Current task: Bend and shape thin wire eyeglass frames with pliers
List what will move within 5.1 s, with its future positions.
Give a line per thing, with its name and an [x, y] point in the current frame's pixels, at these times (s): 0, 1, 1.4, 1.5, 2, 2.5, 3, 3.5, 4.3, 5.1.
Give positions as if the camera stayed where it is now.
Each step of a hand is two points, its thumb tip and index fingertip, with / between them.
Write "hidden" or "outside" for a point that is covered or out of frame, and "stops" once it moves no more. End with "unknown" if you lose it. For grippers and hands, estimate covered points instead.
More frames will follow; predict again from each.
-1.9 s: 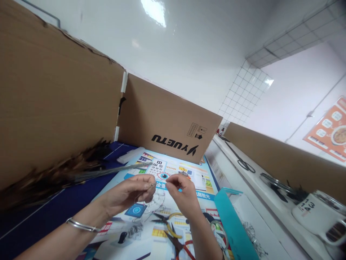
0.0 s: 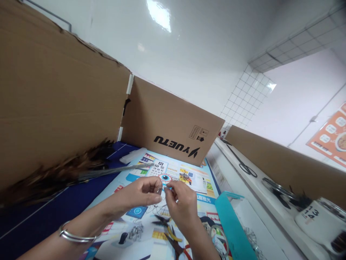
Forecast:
left hand: [161, 198]/[157, 196] [161, 178]/[157, 191] [161, 180]/[157, 191] [161, 180]/[158, 190] [161, 187]/[159, 195] [160, 187]/[160, 193] [161, 187]/[160, 194] [164, 194]/[162, 192] [154, 186]/[159, 185] [160, 184]/[158, 185]
right hand: [169, 189]/[165, 187] [170, 189]/[166, 188] [166, 194]/[166, 180] [166, 194]/[166, 181] [168, 189]/[170, 182] [173, 188]/[170, 190] [165, 201]/[164, 188] [171, 191]/[169, 184] [164, 193]/[161, 188] [167, 186]/[166, 177]

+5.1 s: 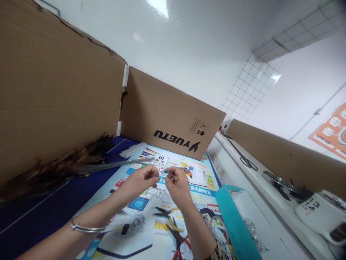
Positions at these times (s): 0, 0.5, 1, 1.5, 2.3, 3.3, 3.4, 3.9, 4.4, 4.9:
thin silver wire frame: [162, 178] [163, 178] [162, 179] [162, 177] [158, 174] [158, 171] [159, 171] [161, 175] [158, 177] [149, 198]
left hand: [160, 178]/[158, 179] [159, 174]/[159, 180] [156, 183]/[161, 173] [160, 183]/[162, 172] [151, 176]/[151, 173] [151, 166]/[147, 170] [153, 167]/[148, 172] [158, 173]/[155, 176] [156, 177]/[155, 176] [145, 199]/[148, 198]
right hand: [167, 180]/[166, 171] [167, 180]/[165, 177] [168, 178]/[168, 175] [164, 179]/[165, 174] [164, 178]/[165, 169] [167, 173]/[168, 177] [168, 173]/[169, 177] [166, 174]/[167, 177] [161, 178]/[162, 180] [151, 195]/[153, 195]

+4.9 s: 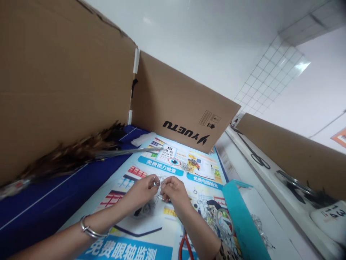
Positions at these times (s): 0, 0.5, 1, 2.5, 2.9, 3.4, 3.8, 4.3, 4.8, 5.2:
thin silver wire frame: [160, 187] [157, 208] [155, 215] [156, 215] [156, 207] [153, 206] [152, 206] [151, 210] [152, 208] [154, 207]
left hand: [156, 187]/[159, 186] [153, 203]/[153, 207] [153, 217]/[150, 219] [149, 218]/[148, 218] [151, 201]/[147, 203] [149, 198]/[147, 200] [149, 205]/[147, 203] [148, 206]/[149, 201] [147, 206]/[151, 199] [148, 205]/[151, 199]
right hand: [162, 185]/[164, 185] [162, 209]/[161, 207] [158, 217]/[156, 213] [161, 221]/[159, 207] [168, 204]/[168, 205] [161, 208]/[161, 216] [158, 213]/[160, 218] [154, 219]/[158, 221] [155, 216]/[157, 219] [160, 211]/[163, 211]

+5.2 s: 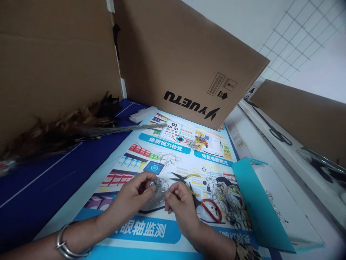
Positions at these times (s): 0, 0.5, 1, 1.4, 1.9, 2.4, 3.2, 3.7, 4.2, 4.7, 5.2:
thin silver wire frame: [160, 188] [161, 190] [162, 194] [163, 196] [162, 194] [162, 193] [161, 194] [161, 194] [160, 197] stops
left hand: [154, 186]/[156, 179] [158, 188]/[159, 184] [159, 197]/[161, 191] [157, 198]/[160, 193] [155, 194]/[158, 189] [157, 191]/[159, 189] [157, 189]/[155, 193] [157, 192]/[154, 195] [152, 198]/[156, 194] [150, 200]/[160, 193] [155, 197]/[156, 199]
right hand: [167, 193]/[170, 192] [165, 194]/[164, 195] [167, 195]/[168, 192] [168, 201]/[165, 194] [167, 201]/[165, 190] [167, 199]/[166, 189] [168, 200]/[169, 196] [167, 198]/[167, 196] [167, 203]/[165, 198] [168, 201]/[165, 194] [168, 203]/[164, 194]

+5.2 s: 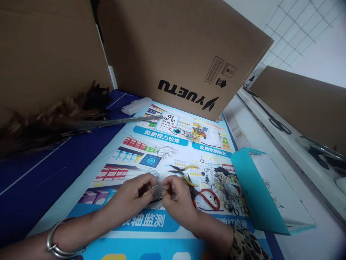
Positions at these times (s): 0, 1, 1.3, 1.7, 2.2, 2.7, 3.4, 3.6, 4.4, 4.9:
thin silver wire frame: [158, 191] [156, 189] [155, 186] [154, 185] [155, 186] [157, 186] [161, 186] stops
left hand: [152, 189]/[153, 191] [155, 185]/[152, 188] [151, 180]/[149, 183] [152, 178]/[151, 179] [152, 177]/[153, 181] [153, 177]/[155, 177] [154, 179]/[155, 181] [154, 179]/[155, 181] [154, 179]/[155, 180] [154, 178]/[155, 179]
right hand: [166, 194]/[162, 186] [162, 192]/[162, 191] [162, 191]/[164, 196] [162, 190]/[165, 196] [165, 189]/[164, 192] [165, 195]/[166, 183] [164, 194]/[166, 178] [165, 192]/[166, 178] [165, 193]/[169, 181] [172, 186]/[169, 183]

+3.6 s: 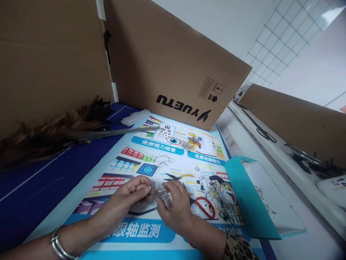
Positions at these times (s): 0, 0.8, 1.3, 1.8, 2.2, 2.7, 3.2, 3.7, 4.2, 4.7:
thin silver wire frame: [158, 193] [160, 192] [158, 191] [158, 189] [157, 190] [154, 195] [153, 196] [154, 198] [154, 200] [154, 201]
left hand: [152, 186]/[152, 188] [151, 186]/[152, 187] [151, 185]/[152, 185] [151, 184]/[152, 184] [150, 184]/[152, 186] [151, 188]/[152, 186] [153, 196]/[153, 187] [153, 196]/[154, 190] [154, 199]/[156, 191] [153, 205]/[156, 197]
right hand: [161, 199]/[163, 185] [161, 199]/[165, 187] [168, 192]/[165, 189] [171, 185]/[169, 183] [166, 195]/[166, 186] [163, 194]/[162, 194] [162, 195]/[160, 198] [162, 194]/[159, 198] [159, 197]/[161, 202] [160, 198]/[163, 205]

